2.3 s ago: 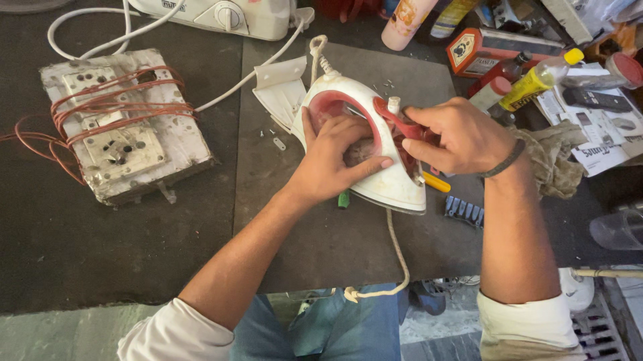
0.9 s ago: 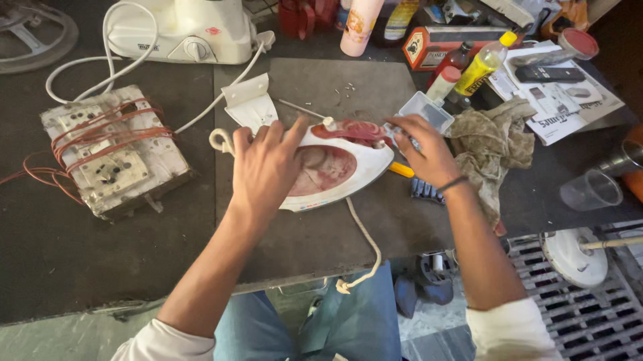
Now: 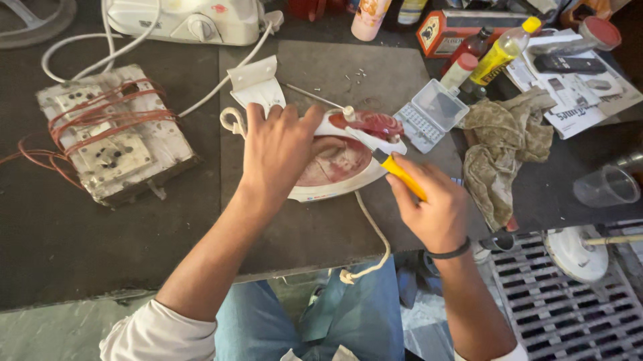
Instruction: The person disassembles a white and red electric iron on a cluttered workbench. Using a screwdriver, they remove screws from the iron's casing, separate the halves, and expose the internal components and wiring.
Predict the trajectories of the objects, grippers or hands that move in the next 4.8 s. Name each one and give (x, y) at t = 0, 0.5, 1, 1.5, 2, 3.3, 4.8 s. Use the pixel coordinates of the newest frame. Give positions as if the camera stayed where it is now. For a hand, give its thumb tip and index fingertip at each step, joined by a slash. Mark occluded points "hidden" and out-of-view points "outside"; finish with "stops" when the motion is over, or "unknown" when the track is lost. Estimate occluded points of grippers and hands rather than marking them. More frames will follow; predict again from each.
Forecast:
white and red electric iron: (332, 158) (333, 154) (334, 153) (340, 156) (336, 151) (332, 155) (338, 146)
yellow-handled screwdriver: (392, 166) (394, 156) (393, 153) (407, 144) (386, 155) (416, 137) (387, 157)
left hand: (341, 143)/(311, 114) (340, 136)/(313, 107) (347, 139)/(321, 114) (355, 142)/(328, 119) (352, 135)/(320, 113) (338, 145)/(342, 117) (343, 131)/(334, 110)
right hand: (391, 177)/(398, 155) (399, 168)/(401, 149) (397, 169)/(392, 138) (409, 156)/(405, 131) (385, 166)/(386, 141) (386, 138)/(382, 131) (367, 140)/(371, 139)

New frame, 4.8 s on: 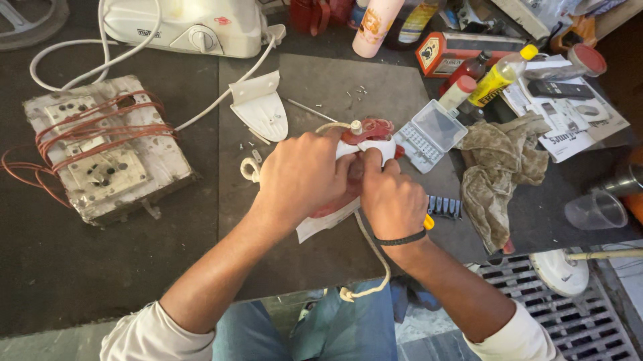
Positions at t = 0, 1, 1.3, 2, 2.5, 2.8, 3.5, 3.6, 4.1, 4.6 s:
yellow-handled screwdriver: (392, 183) (413, 176) (410, 181) (402, 189) (398, 193) (397, 191) (421, 161) (418, 167) (397, 185) (390, 188)
left hand: (350, 158)/(340, 136) (362, 170)/(339, 152) (357, 167)/(342, 153) (358, 166)/(340, 157) (358, 166)/(345, 150) (358, 164)/(351, 139) (356, 164)/(355, 139) (356, 165)/(352, 140) (361, 161)/(349, 147) (362, 163)/(342, 152)
right hand: (371, 166)/(375, 165) (383, 167)/(387, 160) (380, 168)/(385, 168) (369, 168)/(382, 169) (365, 164)/(378, 172) (364, 164)/(378, 171) (385, 158)/(383, 157) (388, 166)/(390, 163) (366, 164)/(379, 170) (365, 164)/(375, 171)

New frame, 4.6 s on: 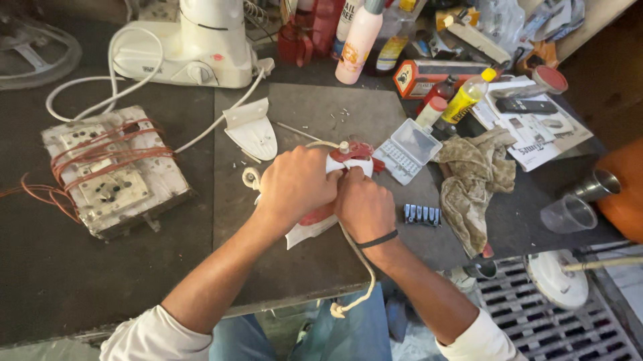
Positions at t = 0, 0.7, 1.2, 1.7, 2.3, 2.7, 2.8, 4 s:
white and red electric iron: (332, 189) (321, 192) (309, 194) (306, 196) (303, 194) (302, 189) (299, 181) (289, 169)
yellow-handled screwdriver: (367, 199) (370, 190) (375, 182) (375, 174) (372, 175) (373, 164) (377, 154) (343, 189)
left hand: (337, 176)/(320, 167) (322, 184)/(321, 155) (319, 184)/(319, 155) (304, 193)/(309, 168) (296, 183)/(303, 156) (296, 180)/(300, 149) (293, 172)/(291, 140) (276, 149)/(279, 168)
right hand: (343, 177)/(353, 184) (344, 186)/(357, 185) (349, 182)/(349, 177) (345, 194)/(342, 159) (345, 179)/(346, 155) (343, 171)/(349, 149) (344, 154)/(355, 132) (318, 192)/(321, 137)

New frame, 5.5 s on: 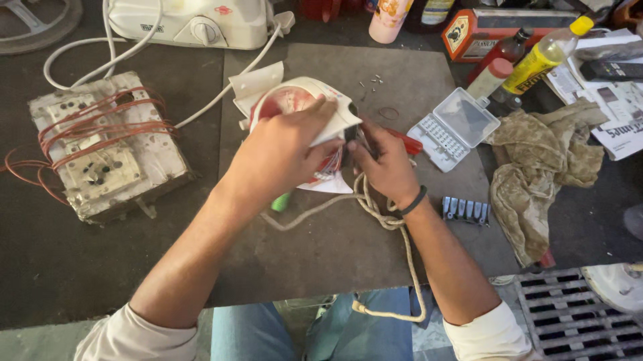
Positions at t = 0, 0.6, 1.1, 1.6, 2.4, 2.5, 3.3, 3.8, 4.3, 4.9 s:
white and red electric iron: (303, 130) (298, 135) (296, 131) (297, 130) (298, 133) (298, 132) (297, 138) (301, 143) (302, 145) (310, 136)
yellow-handled screwdriver: (374, 152) (362, 161) (361, 160) (366, 158) (370, 159) (368, 161) (371, 167) (367, 174) (368, 171) (370, 168)
left hand: (336, 145)/(335, 100) (298, 152)/(303, 104) (295, 153)/(303, 104) (293, 154)/(303, 105) (297, 156)/(309, 112) (306, 158)/(309, 115) (270, 140)/(276, 135) (261, 132)/(265, 137) (262, 135)/(272, 135) (290, 150)/(286, 143)
right hand: (350, 146)/(353, 116) (342, 147)/(343, 119) (344, 146)/(342, 119) (349, 143)/(348, 120) (351, 141)/(349, 123) (351, 145)/(349, 125) (337, 163)/(352, 127) (327, 179)/(338, 138) (335, 172)/(342, 135) (355, 154)/(354, 119)

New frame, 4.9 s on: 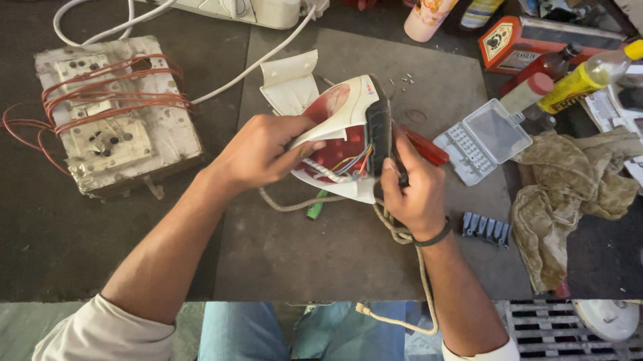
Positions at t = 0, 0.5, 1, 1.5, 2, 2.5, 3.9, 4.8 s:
white and red electric iron: (344, 135) (341, 137) (337, 125) (334, 125) (337, 128) (341, 122) (355, 109) (352, 105)
yellow-handled screwdriver: (403, 178) (414, 174) (365, 199) (372, 193) (383, 184) (391, 175) (388, 181) (402, 175)
left hand: (320, 148)/(317, 139) (325, 185)/(316, 153) (341, 173)/(325, 143) (331, 175)/(315, 147) (320, 159)/(318, 144) (293, 186)/(292, 145) (333, 155)/(311, 113) (361, 191)/(350, 129)
right hand: (389, 161)/(394, 124) (386, 158)/(397, 129) (332, 193)/(341, 176) (342, 183)/(342, 171) (349, 181)/(349, 176) (361, 169)/(360, 163) (360, 169)/(368, 155) (376, 157)/(378, 152)

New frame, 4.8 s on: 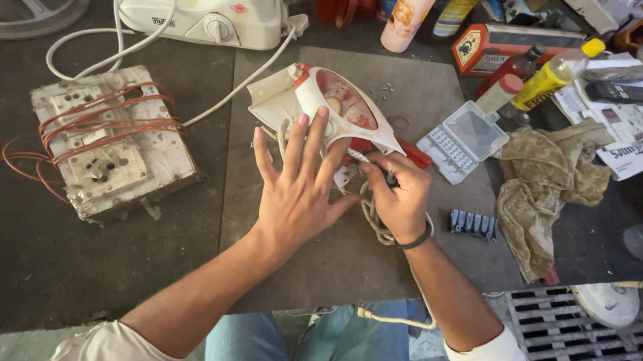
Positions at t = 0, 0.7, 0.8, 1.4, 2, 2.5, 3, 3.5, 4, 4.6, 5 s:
white and red electric iron: (340, 118) (340, 115) (338, 114) (334, 109) (341, 102) (338, 101) (324, 95) (334, 101) (332, 102) (324, 98) (336, 109)
yellow-handled screwdriver: (392, 180) (397, 182) (397, 183) (399, 159) (417, 135) (413, 129) (383, 152) (372, 175) (373, 175) (384, 171) (395, 167)
left hand: (354, 199)/(340, 140) (325, 180)/(341, 129) (321, 178)/(336, 139) (328, 166)/(317, 120) (313, 156)/(297, 129) (313, 153)/(299, 135) (309, 137)/(292, 124) (316, 148)/(302, 133) (317, 144)/(301, 126) (309, 135)/(293, 124) (319, 157)/(306, 133)
right hand: (366, 165)/(368, 160) (366, 164)/(374, 160) (365, 166)/(376, 159) (386, 141)/(381, 118) (394, 115)/(394, 106) (383, 114)/(386, 100) (357, 131)/(352, 127) (367, 132)/(350, 139) (363, 135)/(356, 142) (377, 124)/(361, 127) (408, 104)/(367, 135)

